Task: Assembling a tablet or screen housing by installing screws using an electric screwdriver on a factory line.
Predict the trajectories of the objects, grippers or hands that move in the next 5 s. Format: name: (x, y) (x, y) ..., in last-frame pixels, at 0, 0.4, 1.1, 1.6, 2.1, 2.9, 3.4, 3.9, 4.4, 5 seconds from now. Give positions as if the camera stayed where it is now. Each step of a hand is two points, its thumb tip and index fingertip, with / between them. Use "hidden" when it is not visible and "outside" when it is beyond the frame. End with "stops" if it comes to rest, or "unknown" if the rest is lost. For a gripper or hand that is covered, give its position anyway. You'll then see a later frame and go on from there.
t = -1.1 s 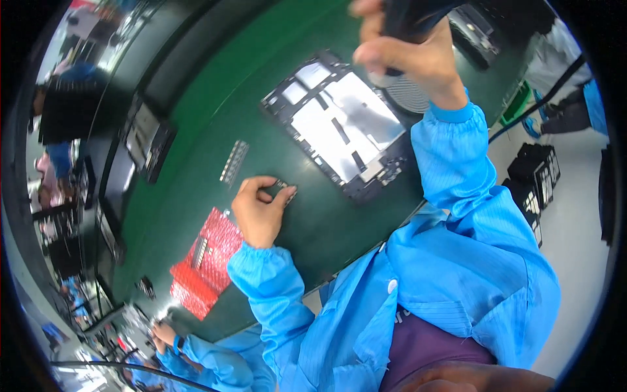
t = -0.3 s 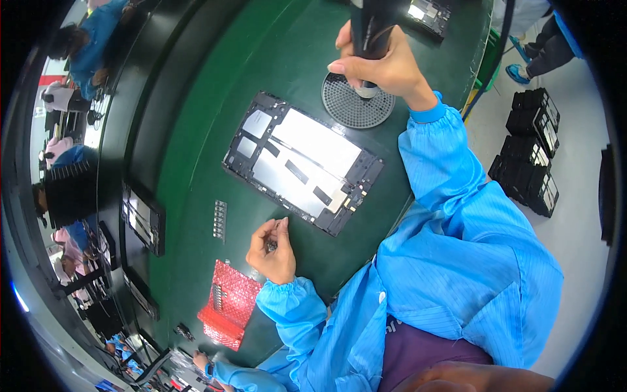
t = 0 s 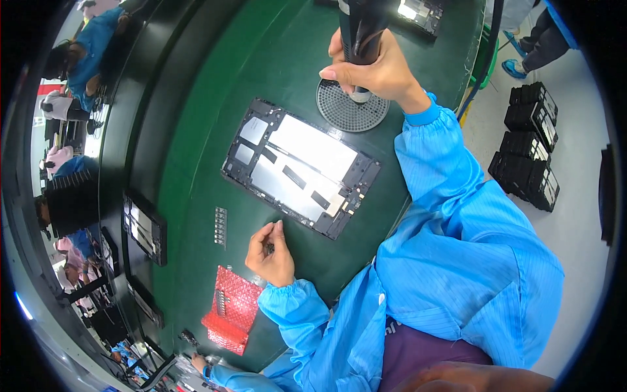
black electric screwdriver: (361, 44) (290, 75) (205, 156) (206, 165) (219, 139) (280, 122) (261, 167) (270, 160) (271, 157) (380, 28)
black tablet housing with silver panels: (300, 168) (300, 168) (300, 168) (300, 168) (300, 168) (170, 132) (153, 184) stops
black tablet housing with silver panels: hidden hidden hidden hidden hidden hidden outside outside (219, 2) (288, 174)
left hand: (278, 225)/(270, 225) (295, 209)/(288, 208) (269, 209)/(263, 209) (264, 215)/(260, 214) (276, 219)/(266, 209) (207, 146)/(200, 135) (276, 31)/(249, 19) (247, 25)/(228, 7) (217, 38)/(214, 23) (333, 236)/(313, 213)
right hand: (322, 75)/(331, 57) (253, 109)/(256, 64) (201, 194)/(192, 173) (206, 203)/(198, 185) (194, 159)/(190, 135) (271, 170)/(263, 142) (270, 186)/(245, 148) (277, 177)/(251, 138) (274, 176)/(254, 142) (342, 61)/(338, 23)

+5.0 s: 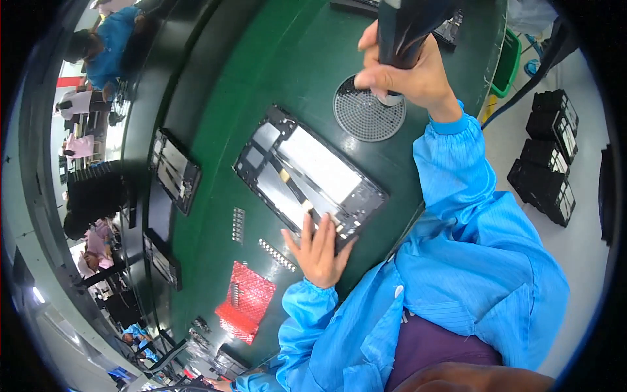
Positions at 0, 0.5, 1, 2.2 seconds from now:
black electric screwdriver: (400, 47) (387, 55) (385, 57) (244, 180)
black tablet housing with silver panels: (308, 180) (317, 173) stops
left hand: (347, 241)/(330, 219) (366, 229)/(362, 220) (318, 227)/(313, 224) (283, 189)/(279, 190)
right hand: (361, 81)/(357, 40) (351, 79)/(353, 53) (350, 82)/(353, 58) (230, 201)/(218, 169)

